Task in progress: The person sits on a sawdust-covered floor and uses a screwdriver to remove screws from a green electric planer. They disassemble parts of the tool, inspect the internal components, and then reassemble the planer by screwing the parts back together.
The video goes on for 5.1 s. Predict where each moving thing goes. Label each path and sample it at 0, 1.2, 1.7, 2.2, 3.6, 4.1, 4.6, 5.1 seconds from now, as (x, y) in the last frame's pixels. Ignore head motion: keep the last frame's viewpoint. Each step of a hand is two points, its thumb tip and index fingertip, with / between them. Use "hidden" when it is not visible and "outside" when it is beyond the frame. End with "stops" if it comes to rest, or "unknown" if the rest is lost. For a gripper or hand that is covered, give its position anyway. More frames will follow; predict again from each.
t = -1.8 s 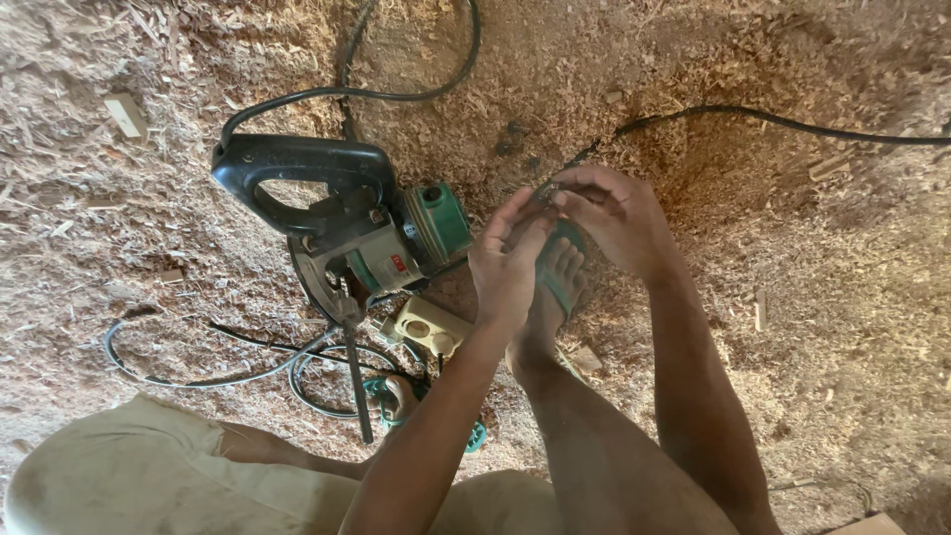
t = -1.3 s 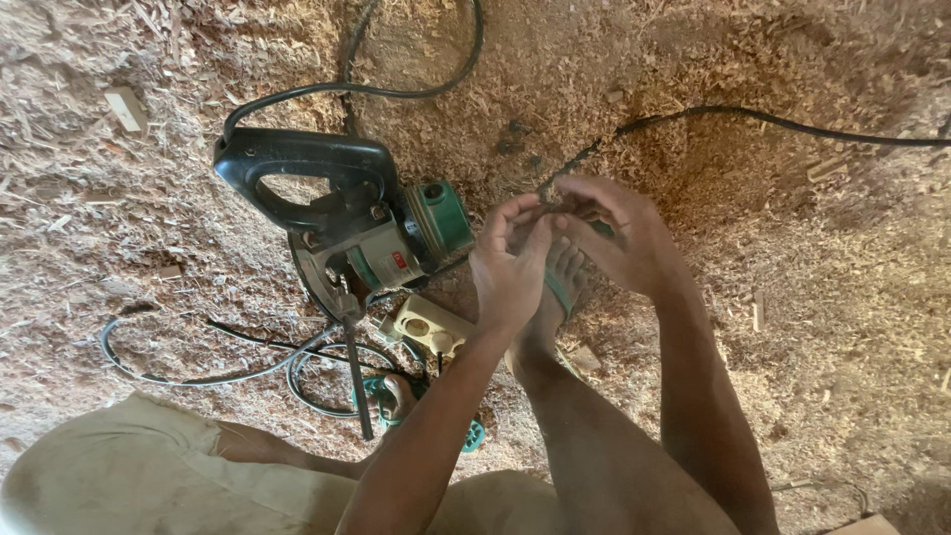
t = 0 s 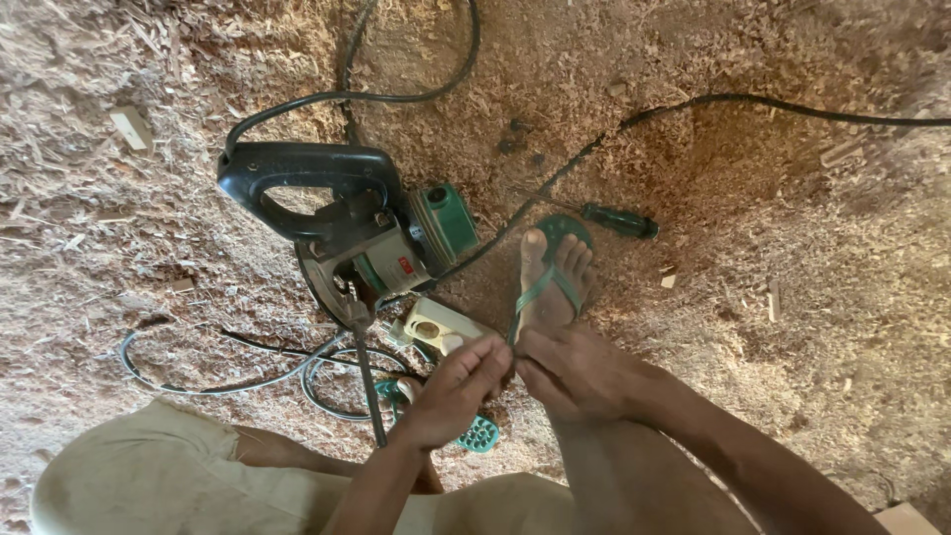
small carbon brush with spring: (513, 354) (507, 360) (506, 308) (511, 300) (507, 284) (514, 270) (518, 247) (523, 218)
small carbon brush with spring: (519, 126) (519, 126) (519, 126) (519, 126) (519, 126) (502, 139) (531, 158) (553, 214)
left hand: (507, 351)/(508, 378) (490, 373)/(503, 398) (483, 308)/(494, 326) (491, 302)/(498, 303) (507, 290)/(507, 283) (520, 279)/(517, 266) (504, 181)/(495, 152) (516, 227)/(528, 201)
right hand: (526, 374)/(529, 365) (514, 388)/(524, 391) (535, 347)/(516, 311) (528, 319)/(520, 305) (531, 304)/(517, 281) (525, 158)/(505, 133) (543, 169)/(538, 161) (552, 226)/(549, 213)

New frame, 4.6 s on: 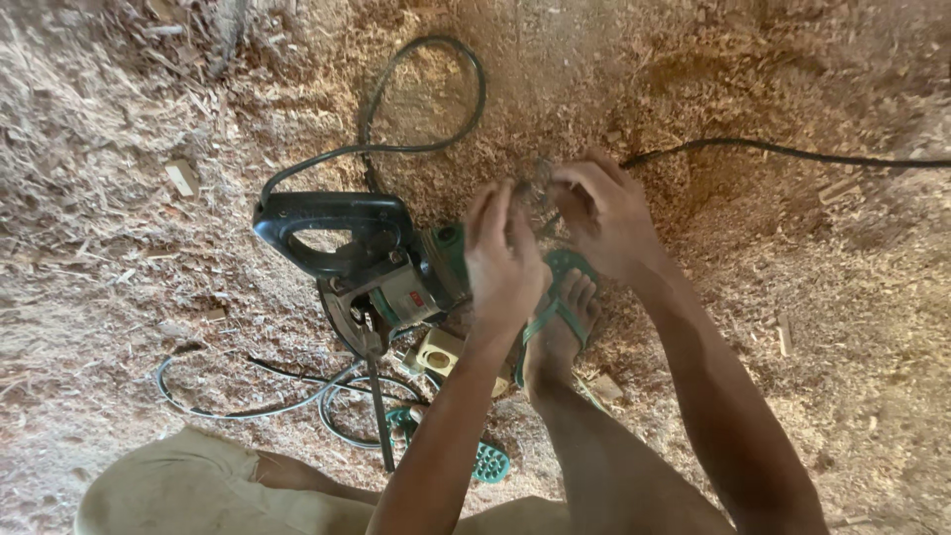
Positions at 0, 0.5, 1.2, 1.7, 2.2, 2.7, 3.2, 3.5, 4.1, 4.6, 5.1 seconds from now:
small carbon brush with spring: (531, 268) (534, 243) (566, 272) hidden hidden hidden (486, 430) (474, 452) hidden hidden hidden
small carbon brush with spring: (541, 181) (556, 236) (582, 272) (553, 313) (549, 341) (532, 431) (506, 432) (508, 403) (557, 471) (556, 470) (565, 259)
left hand: (518, 202)/(510, 174) (525, 249)/(537, 223) (559, 270)/(538, 225) (519, 312)/(535, 292) (519, 336)/(515, 322) (512, 428)/(506, 402) (484, 443)/(465, 399) (471, 450)/(461, 420) (524, 456)/(525, 411) (504, 471)/(500, 442) (452, 377)/(449, 353)
right hand: (558, 189)/(552, 181) (565, 245)/(560, 233) (587, 286)/(582, 268) (551, 327)/(541, 311) (540, 354)/(514, 343) (521, 432)/(513, 430) (508, 420)/(515, 432) (516, 406)/(519, 411) (550, 462)/(540, 451) (546, 475)/(539, 478) (574, 256)/(554, 265)

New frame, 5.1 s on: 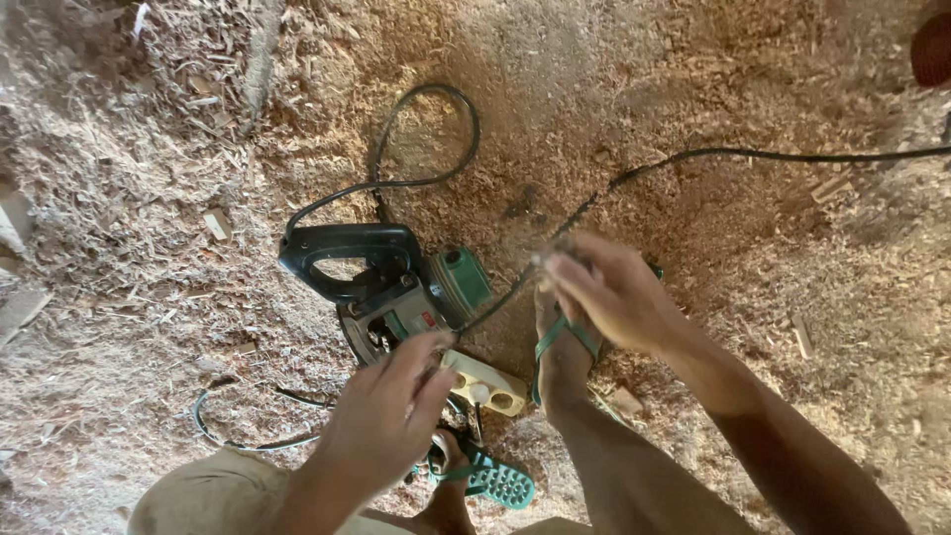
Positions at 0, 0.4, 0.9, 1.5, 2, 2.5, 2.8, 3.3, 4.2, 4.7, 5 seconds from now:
green electric router (planer): (410, 306) (410, 306) (410, 306) (399, 288) (376, 288) (404, 277) (399, 290) (384, 327) (192, 289) (115, 291) (93, 297)
small carbon brush with spring: (541, 260) (562, 225) (550, 237) (541, 248) (525, 267) (533, 261) hidden hidden (398, 228) (354, 228) (354, 236)
left hand: (444, 377)/(444, 356) (484, 229)/(483, 181) (408, 282)/(404, 266) (384, 391)/(401, 414) (358, 303)/(374, 300) (391, 307)/(384, 308) (388, 312)/(365, 328) (370, 325)/(344, 354) (185, 191)/(182, 243) (183, 188)/(183, 236) (181, 188)/(187, 236)
right hand: (558, 260)/(542, 271) (585, 222)/(542, 235) (566, 245)/(543, 247) (546, 251)/(539, 254) (536, 260)/(532, 252) (537, 268)/(533, 269) (528, 294)/(527, 287) (540, 290)/(537, 281) (395, 244)/(390, 232) (363, 238)/(363, 227) (368, 234)/(365, 231)

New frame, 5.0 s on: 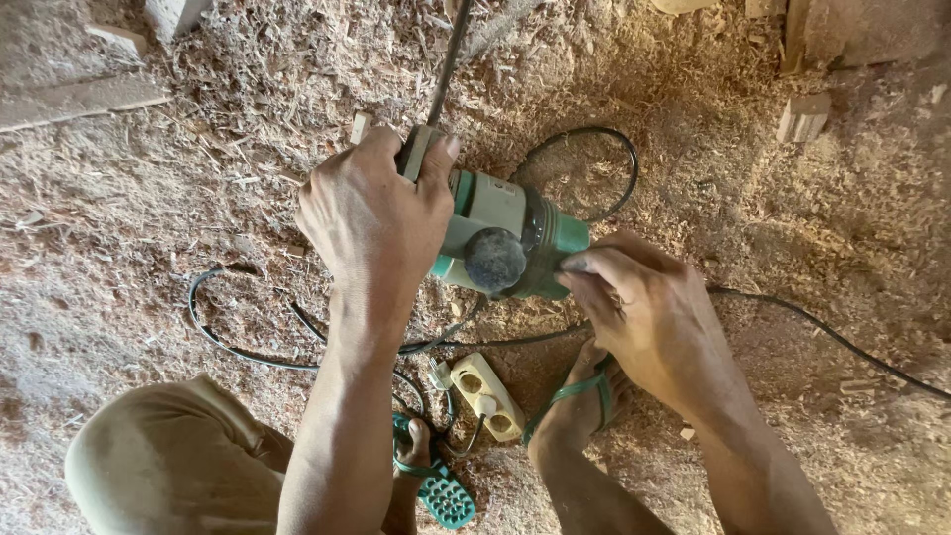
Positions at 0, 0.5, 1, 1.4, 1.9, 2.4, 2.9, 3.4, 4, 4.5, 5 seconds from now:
green-handled screwdriver: hidden hidden hidden hidden hidden (666, 350) (655, 370) (660, 373) (878, 437) (822, 430) (739, 372)
left hand: (442, 143)/(406, 181) (436, 143)/(403, 183) (435, 141)/(401, 190) (439, 141)/(398, 185) (436, 150)/(394, 188) (428, 141)/(386, 181) (426, 148)/(388, 184) (421, 149)/(386, 180) (419, 147)/(387, 177) (424, 146)/(386, 177) (427, 147)/(388, 176)
right hand: (581, 276)/(576, 271) (574, 281)/(579, 274) (573, 275)/(572, 262) (573, 274)/(576, 264) (656, 311)/(656, 307) (667, 380)/(674, 366) (669, 381)/(684, 371) (656, 391)/(669, 371) (884, 455)/(875, 424) (789, 392)/(772, 372) (679, 357)/(679, 333)

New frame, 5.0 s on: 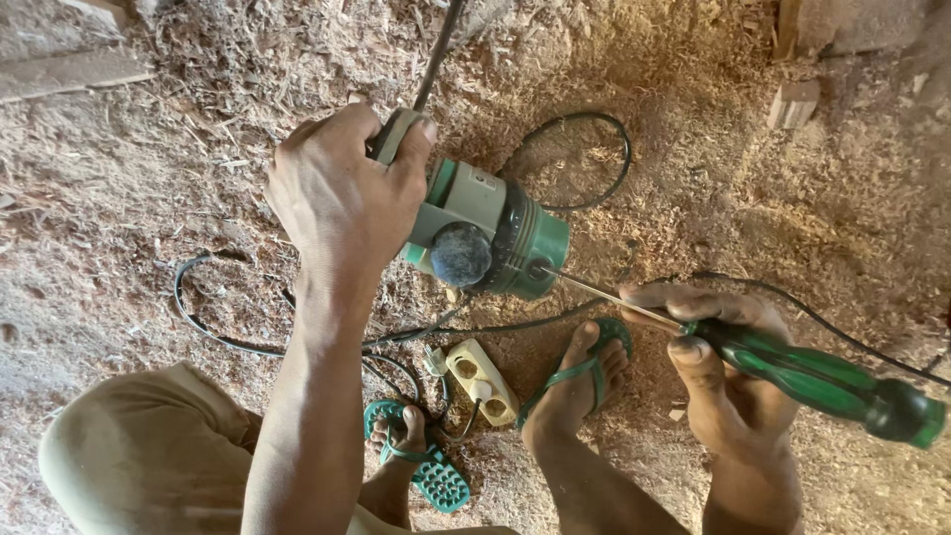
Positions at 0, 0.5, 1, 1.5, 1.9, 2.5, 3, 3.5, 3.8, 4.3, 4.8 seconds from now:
green-handled screwdriver: (750, 351) (722, 339) (734, 363) (718, 353) (819, 358) (718, 346) (685, 334) (724, 361) stops
small carbon brush with spring: (640, 247) (640, 247) (640, 247) (640, 247) (640, 247) (640, 247) (640, 247) (640, 247) (647, 259) (656, 295) (682, 301)
left hand: (420, 124)/(379, 155) (427, 128)/(384, 157) (422, 128)/(384, 160) (430, 130)/(387, 164) (420, 132)/(384, 168) (426, 124)/(387, 162) (413, 136)/(384, 175) (417, 147)/(384, 184) (402, 150)/(375, 179) (404, 149)/(369, 176) (397, 152)/(367, 179)
right hand: (682, 337)/(684, 314) (658, 340)/(667, 304) (670, 355)/(669, 318) (653, 351)/(657, 321) (784, 361)/(763, 346) (697, 353)/(697, 364) (682, 348)/(691, 343) (640, 278)/(650, 275) (634, 268)/(650, 267) (652, 304)/(653, 296) (681, 313)/(686, 298)

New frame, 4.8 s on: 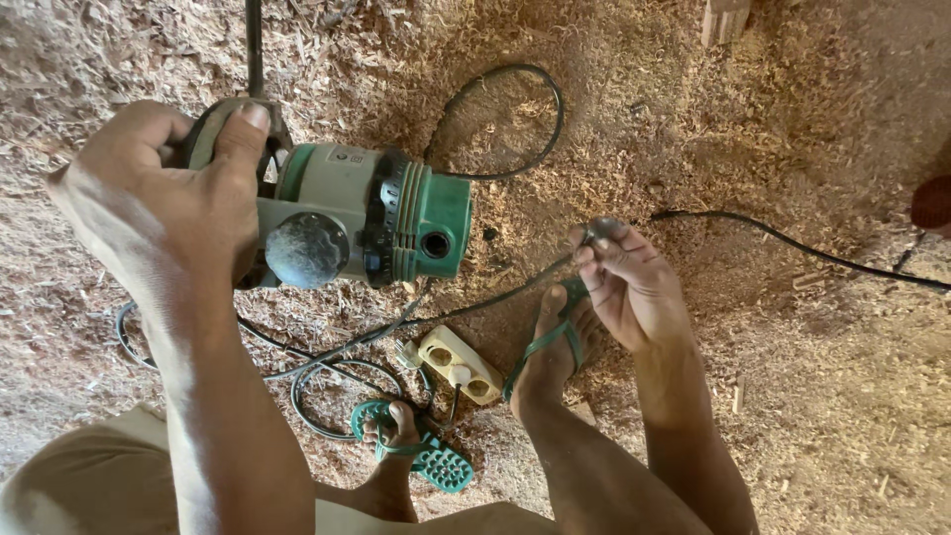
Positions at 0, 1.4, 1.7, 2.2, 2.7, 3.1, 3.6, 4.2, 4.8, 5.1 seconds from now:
green electric router (planer): (331, 210) (335, 193) (317, 191) (312, 184) (315, 192) (321, 186) (326, 193) (325, 206) (308, 218) (303, 218)
small carbon brush with spring: (591, 233) (589, 221) (618, 206) (613, 195) (603, 191) (601, 181) hidden hidden hidden hidden
left hand: (226, 136)/(199, 175) (221, 124)/(199, 161) (217, 129)/(191, 149) (228, 101)/(196, 130) (221, 113)/(193, 138) (221, 126)/(192, 146) (217, 127)/(192, 162) (209, 135)/(183, 182) (202, 122)/(164, 184) (184, 121)/(152, 187)
right hand: (601, 246)/(601, 229) (584, 226)/(582, 224) (611, 211)/(607, 209) (606, 202)/(604, 202) (604, 200)/(604, 202) (594, 190)/(599, 196) (563, 208)/(548, 203) (599, 227)/(583, 202) (535, 163)/(533, 162) (511, 95)/(506, 94)

